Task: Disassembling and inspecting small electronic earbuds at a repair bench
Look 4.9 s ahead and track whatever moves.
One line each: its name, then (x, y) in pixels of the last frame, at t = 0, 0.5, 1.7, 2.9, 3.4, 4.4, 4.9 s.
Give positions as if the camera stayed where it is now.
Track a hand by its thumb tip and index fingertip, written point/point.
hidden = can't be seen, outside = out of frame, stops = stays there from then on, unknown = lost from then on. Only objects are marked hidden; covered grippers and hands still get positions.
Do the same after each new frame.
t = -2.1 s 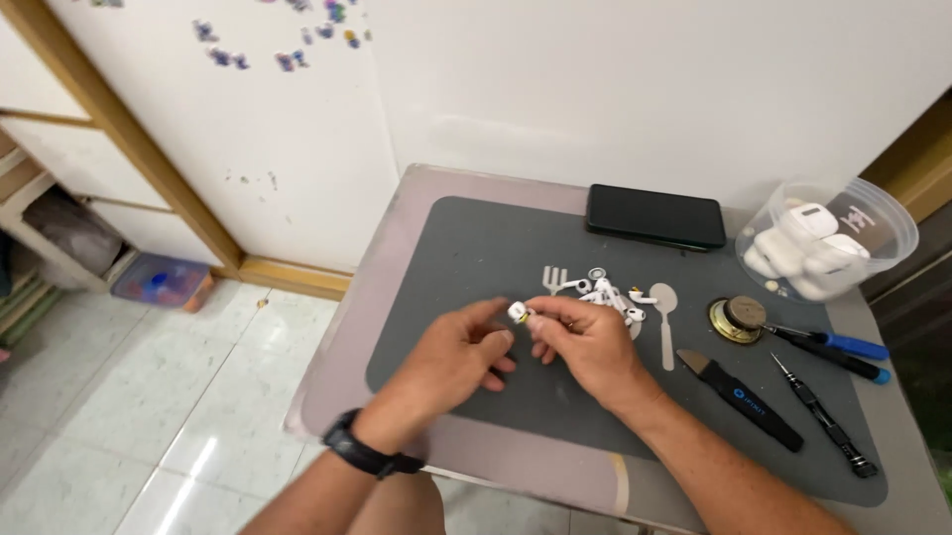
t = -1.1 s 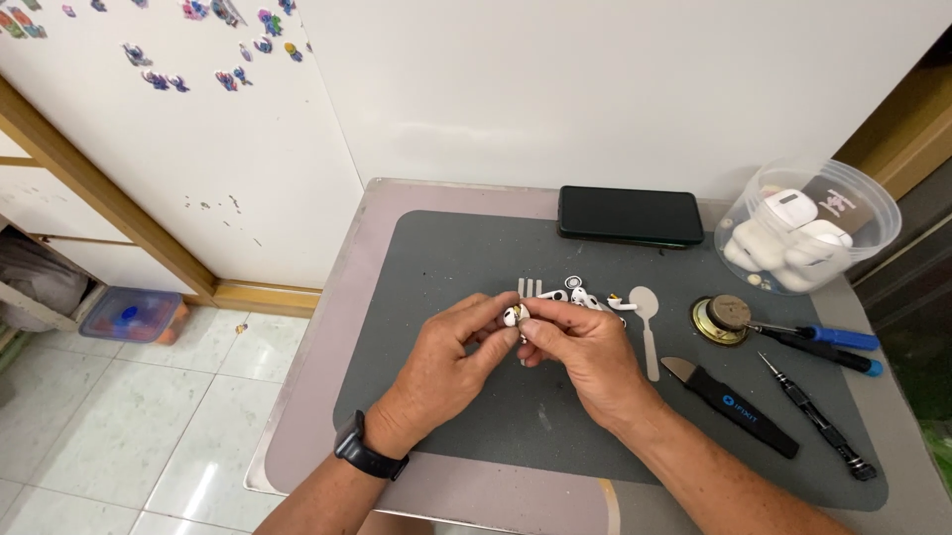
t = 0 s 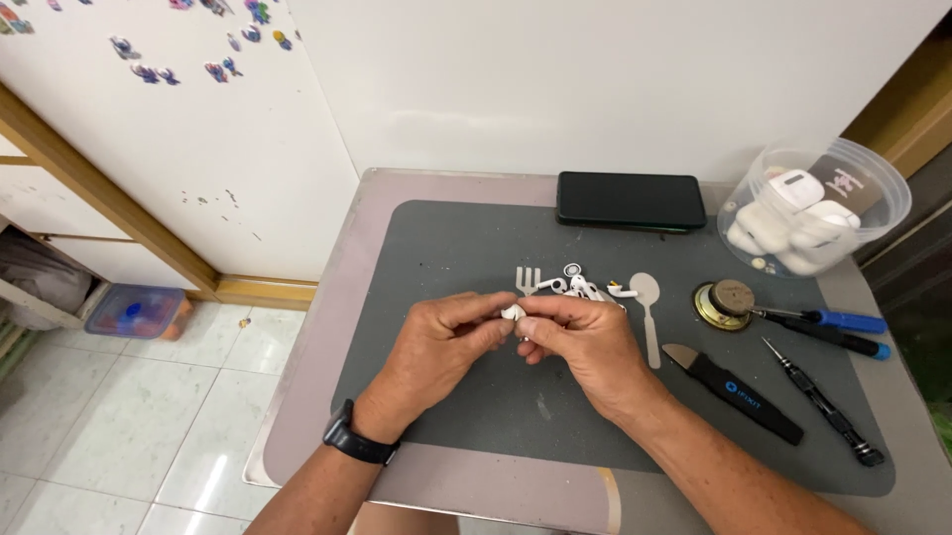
left hand: (509, 327)/(510, 293) (509, 319)/(509, 297) (516, 333)/(514, 299) (502, 309)/(512, 287) (508, 317)/(509, 293) (509, 324)/(509, 297) (509, 330)/(511, 303)
right hand: (522, 325)/(520, 303) (523, 325)/(519, 301) (520, 326)/(515, 309) (528, 310)/(509, 308) (523, 313)/(511, 308) (520, 320)/(512, 316) (523, 331)/(513, 324)

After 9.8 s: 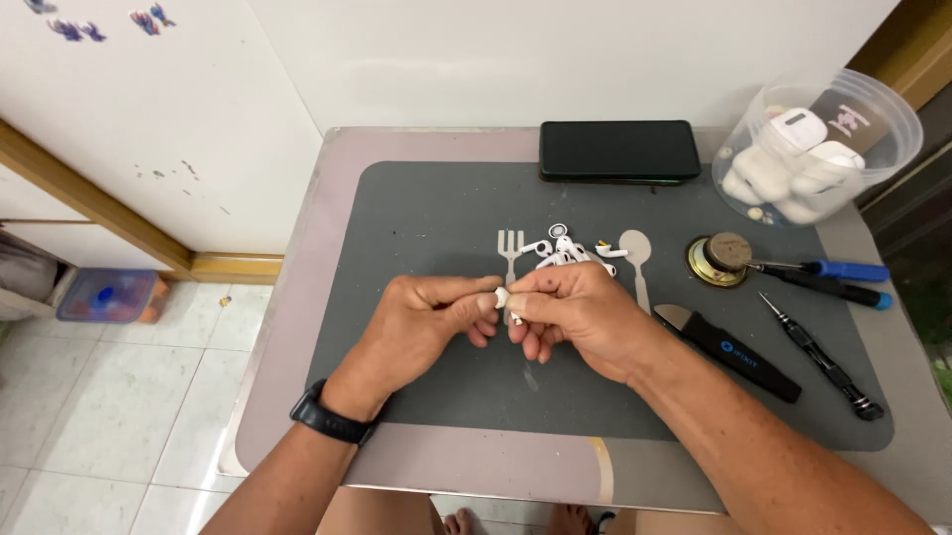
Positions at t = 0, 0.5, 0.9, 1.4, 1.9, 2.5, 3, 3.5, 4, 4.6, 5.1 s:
left hand: (493, 303)/(499, 280) (496, 303)/(498, 275) (495, 302)/(497, 277) (497, 292)/(499, 267) (508, 304)/(516, 268) (497, 281)/(501, 275) (486, 291)/(504, 268) (487, 277)/(503, 274) (490, 275)/(499, 281) (498, 283)/(506, 280) (491, 292)/(495, 265)
right hand: (511, 305)/(496, 303) (510, 298)/(496, 298) (508, 304)/(494, 292) (512, 288)/(492, 287) (521, 285)/(506, 300) (502, 305)/(489, 285) (506, 291)/(499, 312) (505, 281)/(496, 304) (508, 282)/(502, 303) stops

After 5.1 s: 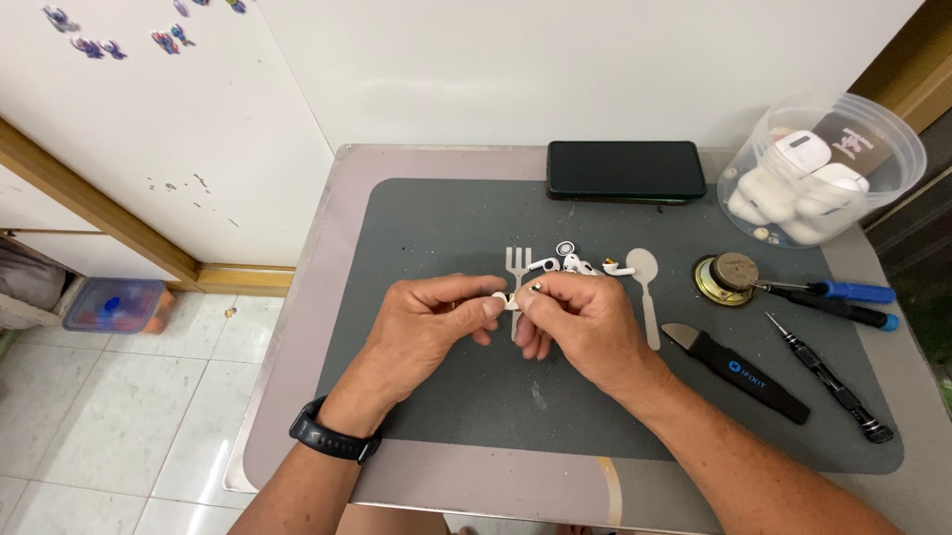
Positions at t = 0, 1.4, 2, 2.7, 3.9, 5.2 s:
right hand: (521, 299)/(515, 321) (515, 294)/(502, 307) (517, 299)/(503, 305) (516, 304)/(504, 314) (519, 314)/(507, 299) (518, 311)/(511, 302)

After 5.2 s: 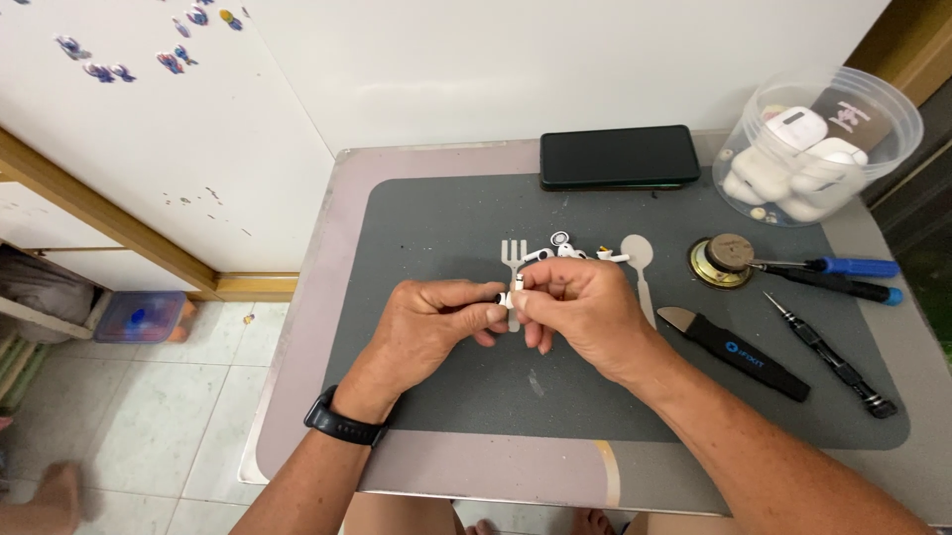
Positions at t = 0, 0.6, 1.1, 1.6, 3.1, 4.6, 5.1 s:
left hand: (503, 313)/(505, 284) (497, 311)/(508, 284) (487, 296)/(497, 273) (496, 309)/(501, 279) (496, 287)/(505, 282) (503, 298)/(511, 273) (495, 311)/(505, 278)

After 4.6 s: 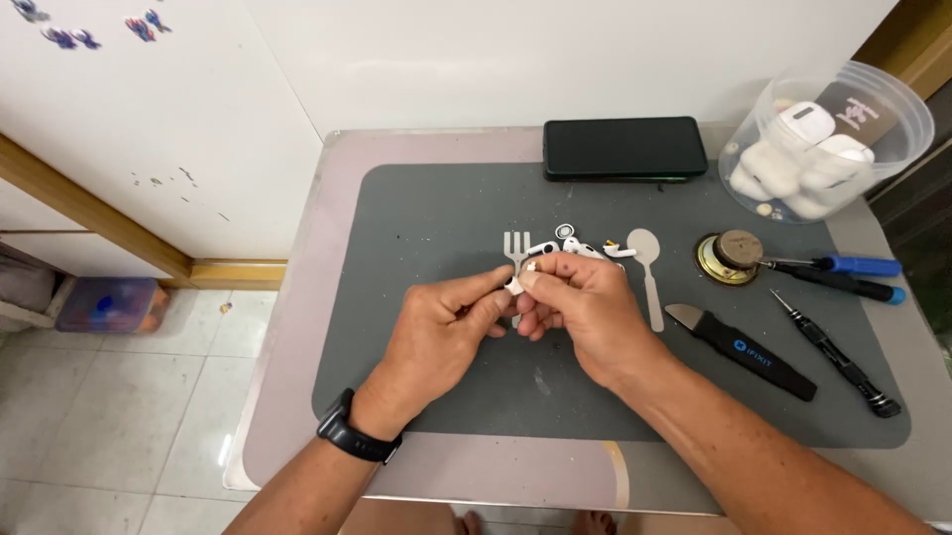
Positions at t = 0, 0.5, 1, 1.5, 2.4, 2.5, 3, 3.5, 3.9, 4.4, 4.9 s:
white wireless earbud: (516, 284) (510, 292) (514, 296) (518, 293) (511, 282) (512, 278) (499, 275) (501, 278) (503, 290) stops
left hand: (507, 295)/(515, 268) (499, 310)/(509, 275) (505, 306)/(512, 277) (509, 305)/(521, 275) (501, 290)/(508, 261) (501, 289)/(508, 259) (496, 293)/(486, 239) (497, 296)/(497, 257) (495, 298)/(504, 266) (501, 306)/(502, 271) (498, 306)/(504, 274)
right hand: (521, 279)/(514, 281) (519, 290)/(509, 289) (523, 296)/(512, 294) (529, 287)/(513, 290) (522, 279)/(511, 277) (519, 283)/(511, 273) (517, 292)/(507, 272) (511, 296)/(507, 267) (508, 309)/(503, 279) (514, 303)/(506, 267) (518, 308)/(511, 284)

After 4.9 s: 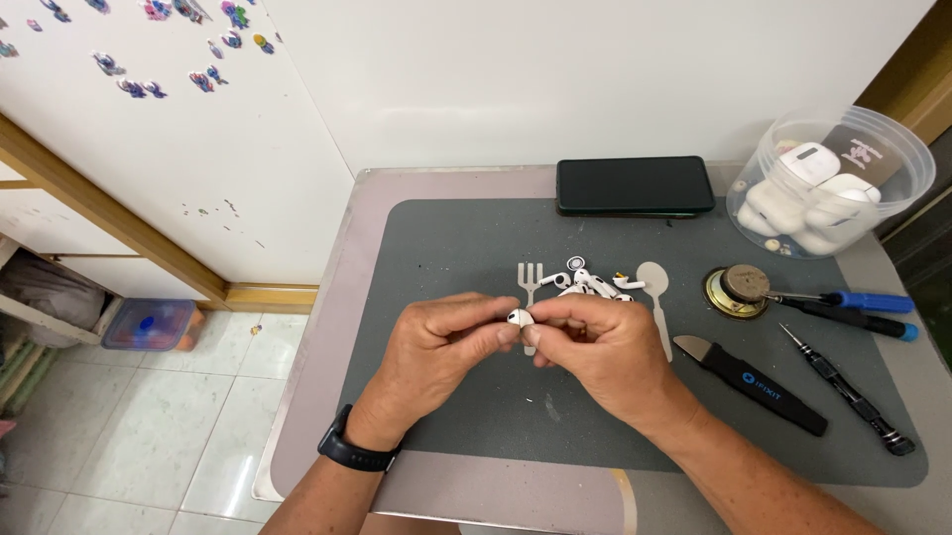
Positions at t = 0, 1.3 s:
left hand: (514, 332)/(521, 303) (511, 297)/(518, 289)
right hand: (533, 335)/(528, 312) (528, 303)/(517, 308)

